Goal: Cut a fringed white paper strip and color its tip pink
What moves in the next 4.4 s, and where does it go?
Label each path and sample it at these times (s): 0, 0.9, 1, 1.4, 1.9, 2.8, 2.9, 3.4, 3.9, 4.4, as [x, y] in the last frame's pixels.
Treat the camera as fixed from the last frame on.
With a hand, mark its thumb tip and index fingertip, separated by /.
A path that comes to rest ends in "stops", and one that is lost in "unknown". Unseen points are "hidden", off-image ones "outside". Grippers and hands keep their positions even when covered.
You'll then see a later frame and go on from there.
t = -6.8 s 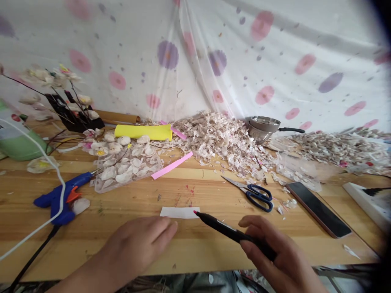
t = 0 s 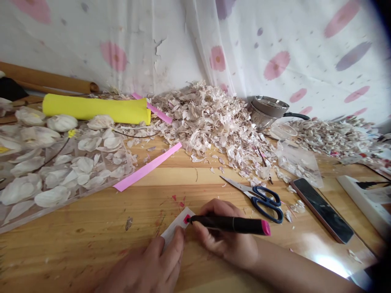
black marker with pink tip: [230, 224] [230, 220] [226, 233] [230, 222] [229, 221] [226, 217] [226, 230] [225, 231] [225, 231] [226, 208]
left hand: [167, 261]/[178, 242] [167, 257]/[178, 242] [166, 256]/[178, 240] [158, 260]/[178, 238] [161, 259]/[176, 239] [169, 260]/[177, 241] stops
right hand: [194, 220]/[200, 225] [195, 219]/[200, 223] [192, 223]/[197, 225] [193, 221]/[198, 224] [192, 218]/[199, 223] [192, 217]/[195, 220] [190, 219]/[195, 222] [190, 220]/[195, 223] [189, 225]/[190, 226] [194, 211]/[197, 211]

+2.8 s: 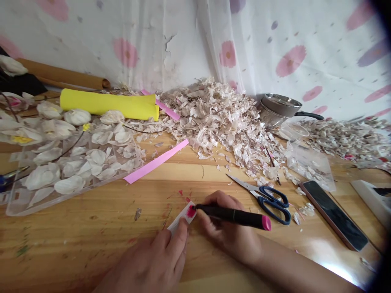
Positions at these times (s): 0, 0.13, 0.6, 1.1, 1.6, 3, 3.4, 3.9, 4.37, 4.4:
black marker with pink tip: [233, 215] [232, 228] [231, 228] [232, 227] [233, 206] [226, 205] [225, 211] [224, 212] [222, 215] [224, 211]
left hand: [175, 252]/[183, 235] [173, 251]/[183, 234] [175, 254]/[184, 234] [175, 253]/[183, 235] [173, 253]/[182, 234] [165, 250]/[183, 229] [165, 251]/[182, 228] stops
right hand: [198, 212]/[202, 215] [197, 214]/[202, 218] [196, 215]/[201, 218] [196, 220]/[197, 221] [201, 207]/[203, 206] [193, 215]/[197, 209] [193, 216]/[197, 213] [192, 215]/[196, 212] stops

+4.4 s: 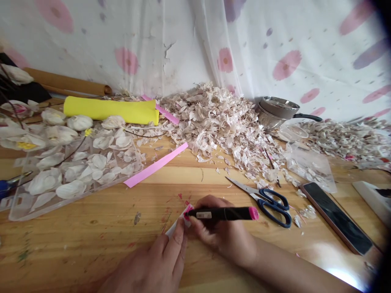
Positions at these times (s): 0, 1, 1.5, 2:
black marker with pink tip: [222, 213] [236, 207] [232, 214] [228, 210]
right hand: [191, 217]/[193, 213] [202, 215]/[207, 212] [201, 225]/[205, 221] [197, 219]/[200, 218]

